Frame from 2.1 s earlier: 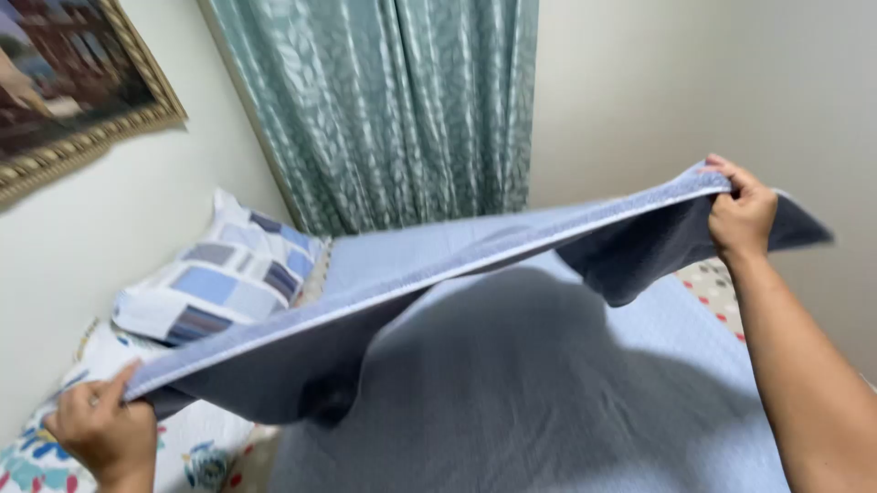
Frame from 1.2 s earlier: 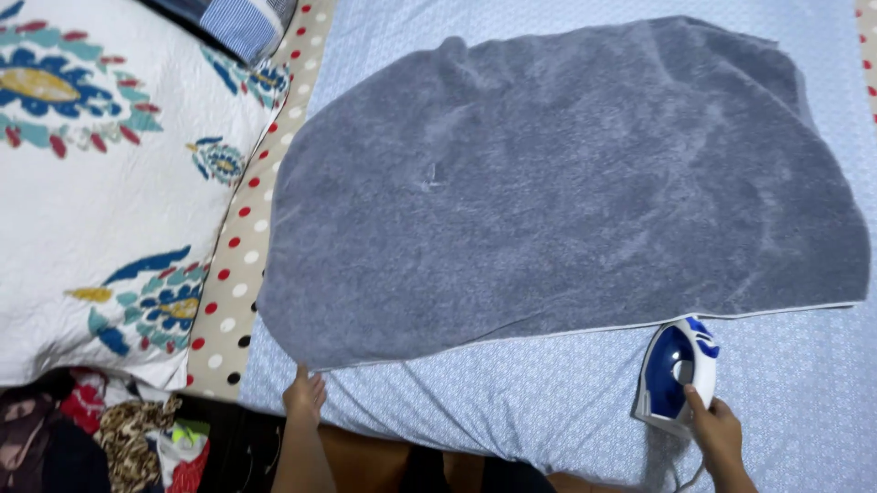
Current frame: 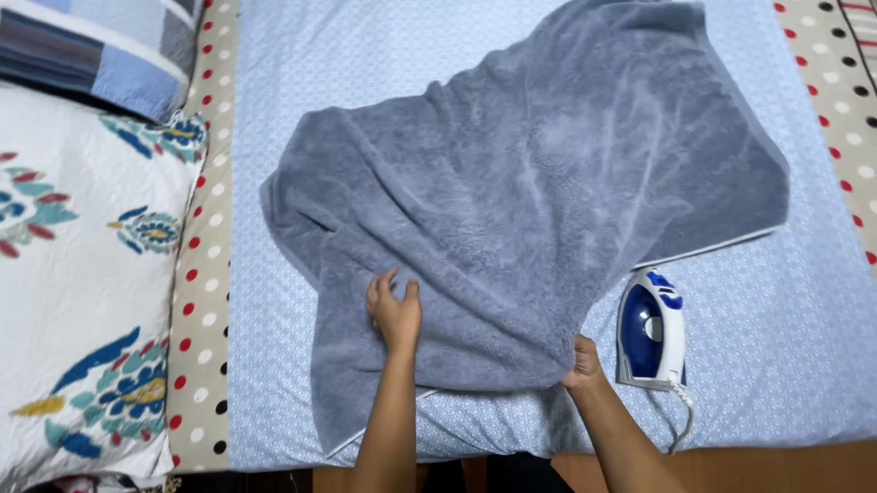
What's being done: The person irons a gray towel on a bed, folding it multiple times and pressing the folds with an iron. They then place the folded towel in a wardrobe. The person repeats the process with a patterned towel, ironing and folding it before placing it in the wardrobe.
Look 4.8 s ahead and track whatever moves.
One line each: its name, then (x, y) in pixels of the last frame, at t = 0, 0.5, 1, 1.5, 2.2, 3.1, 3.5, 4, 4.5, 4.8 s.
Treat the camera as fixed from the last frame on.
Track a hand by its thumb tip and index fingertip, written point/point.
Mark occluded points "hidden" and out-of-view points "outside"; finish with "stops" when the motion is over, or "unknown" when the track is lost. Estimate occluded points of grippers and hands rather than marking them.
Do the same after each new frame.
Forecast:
gray towel: (528, 212) (542, 219) (554, 217) (580, 266) (527, 235) (491, 268) (467, 18) (420, 28) (443, 212) (404, 161)
left hand: (415, 282)/(394, 272) (470, 275)/(466, 270) (449, 216)/(444, 208) (525, 269)/(503, 246) (303, 206)/(332, 191) (279, 208)/(288, 208) outside outside (292, 354)/(291, 367) (112, 206)/(123, 219)
right hand: (565, 329)/(541, 312) (543, 343)/(525, 323) (547, 303)/(526, 288) (602, 307)/(577, 296) (697, 269)/(674, 254) (631, 154)/(627, 162) outside outside (653, 236)/(668, 246) outside/(683, 2)

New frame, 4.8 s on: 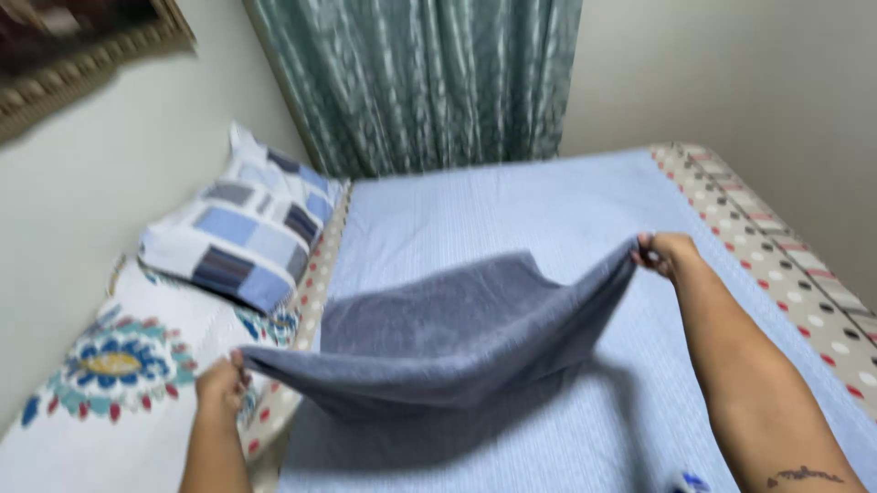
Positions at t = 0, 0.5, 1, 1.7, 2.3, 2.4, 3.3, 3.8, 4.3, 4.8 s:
gray towel: (445, 342) (404, 221) (465, 388) (460, 381) (457, 385) (454, 386) (458, 396) stops
blue and white iron: (691, 483) (691, 483) (691, 483) outside outside outside outside outside (427, 453) (449, 453)
left hand: (239, 352)/(239, 364) (88, 293)/(93, 287) unknown
right hand: (636, 245)/(638, 250) (706, 101)/(696, 105) (700, 395)/(700, 396) outside outside outside outside outside (483, 475)/(502, 491) outside

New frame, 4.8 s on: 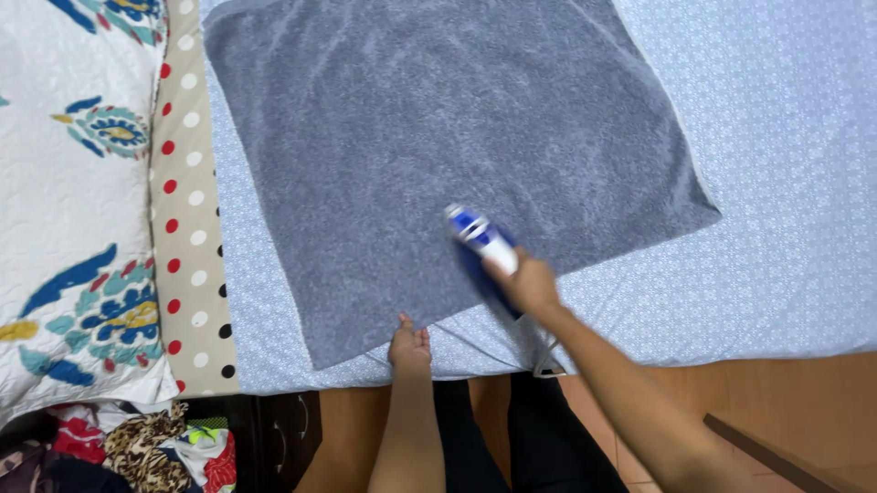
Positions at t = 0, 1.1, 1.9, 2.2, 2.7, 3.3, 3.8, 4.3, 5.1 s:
gray towel: (445, 151) (445, 151) (452, 144) (446, 120) outside (460, 191) (472, 198) (473, 206) (480, 219)
blue and white iron: (486, 255) (712, 186) (791, 159) stops
left hand: (402, 313)/(408, 318) (462, 291)/(467, 295) (257, 263)/(270, 280) (228, 188)/(223, 195) outside (289, 354)/(284, 348) (268, 343)/(267, 339) (284, 285)/(273, 316) (261, 358)/(275, 354)
right hand: (488, 263)/(512, 256) (717, 180)/(730, 189) (660, 69)/(681, 92) (658, 25)/(679, 51) outside (697, 196)/(694, 197) (717, 186)/(721, 191) (649, 146)/(678, 158) (673, 230)/(653, 229)

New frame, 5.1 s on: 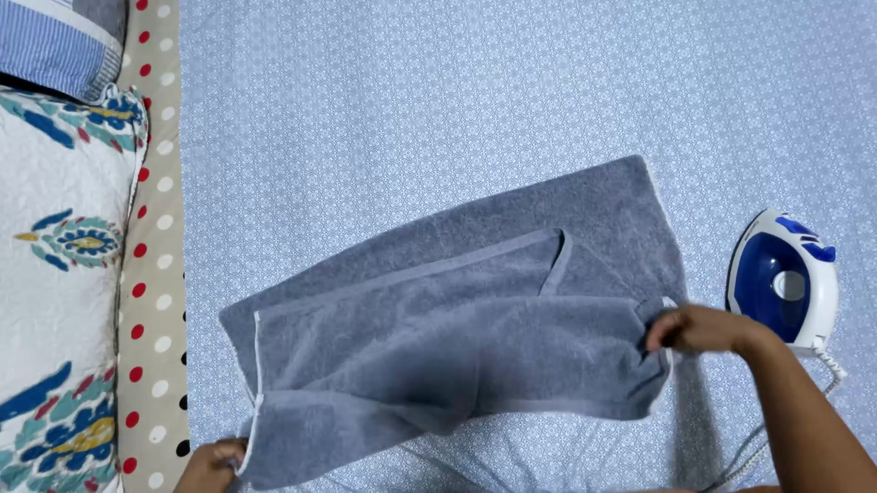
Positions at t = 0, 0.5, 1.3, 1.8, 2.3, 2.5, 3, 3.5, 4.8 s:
gray towel: (466, 322) (465, 307) (461, 304) (458, 297) (455, 309) (457, 304) (459, 302) (446, 289) (511, 276)
left hand: (229, 471)/(246, 465) (298, 322)/(281, 296) (233, 308)/(229, 310) (330, 285)/(303, 270) (573, 350)/(577, 322) (561, 347)/(565, 347) (552, 358)/(564, 352) (570, 241)/(541, 227) (603, 133)/(607, 139)
right hand: (670, 345)/(648, 342) (546, 276)/(560, 264) (670, 192)/(687, 188) (628, 222)/(683, 181) (649, 309)/(650, 305) (632, 283)/(640, 280) (670, 302)/(680, 281) (664, 319)/(701, 302) (696, 285)/(693, 298)

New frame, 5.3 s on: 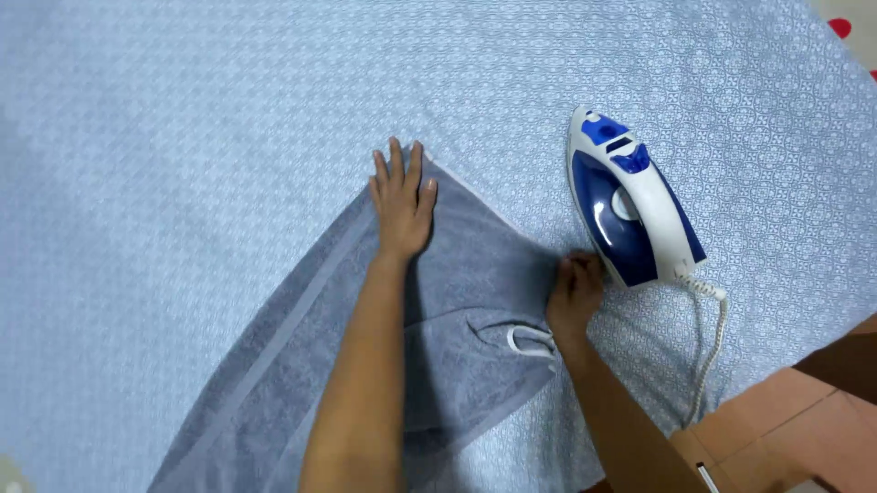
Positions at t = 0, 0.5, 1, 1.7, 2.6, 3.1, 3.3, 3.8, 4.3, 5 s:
gray towel: (411, 336) (373, 428) (365, 485) (358, 442) outside (320, 401) (358, 375) (303, 477) stops
blue and white iron: (633, 201) (633, 201) (633, 201) (633, 201) (633, 201) (633, 201) (633, 201) (684, 220) outside outside
left hand: (427, 186)/(410, 149) outside outside outside outside outside outside (377, 475)/(334, 463) outside outside
right hand: (565, 262)/(564, 265) (568, 361)/(586, 340) (601, 240)/(596, 243) (583, 260)/(609, 238) outside (585, 208)/(588, 210) (643, 183)/(650, 173) (672, 202)/(690, 189) outside outside

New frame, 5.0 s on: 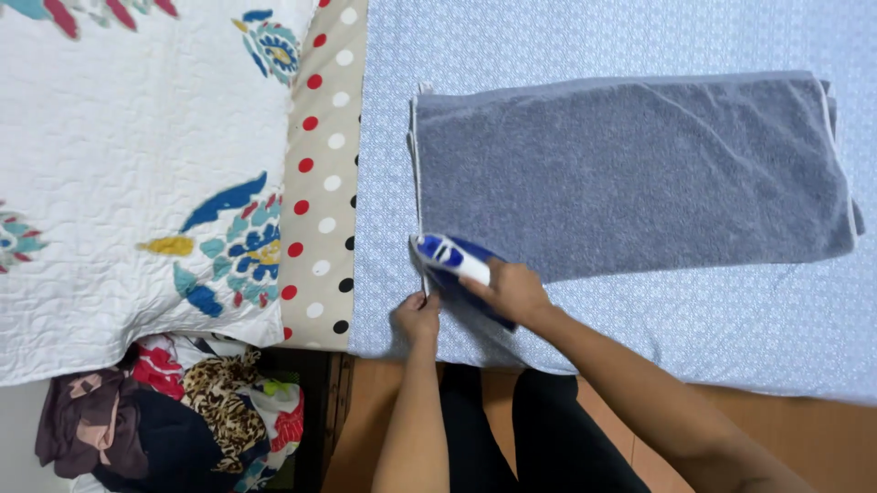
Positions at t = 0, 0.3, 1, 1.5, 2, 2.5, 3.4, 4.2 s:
blue and white iron: (463, 277) (453, 229) (516, 173) (663, 107) (643, 164) (841, 123) outside (875, 157)
left hand: (436, 290)/(430, 292) (437, 291)/(431, 293) (421, 259)/(405, 272) (411, 225)/(401, 238) (550, 245)/(509, 179) (560, 250)/(513, 178) (752, 97)/(770, 55) (824, 51)/(819, 23)
right hand: (463, 279)/(488, 267) (454, 241)/(480, 237) (501, 195)/(525, 193) (637, 128)/(655, 146) (600, 204)/(621, 206) (731, 174)/(748, 187) (779, 181)/(790, 193) (783, 172)/(787, 188)

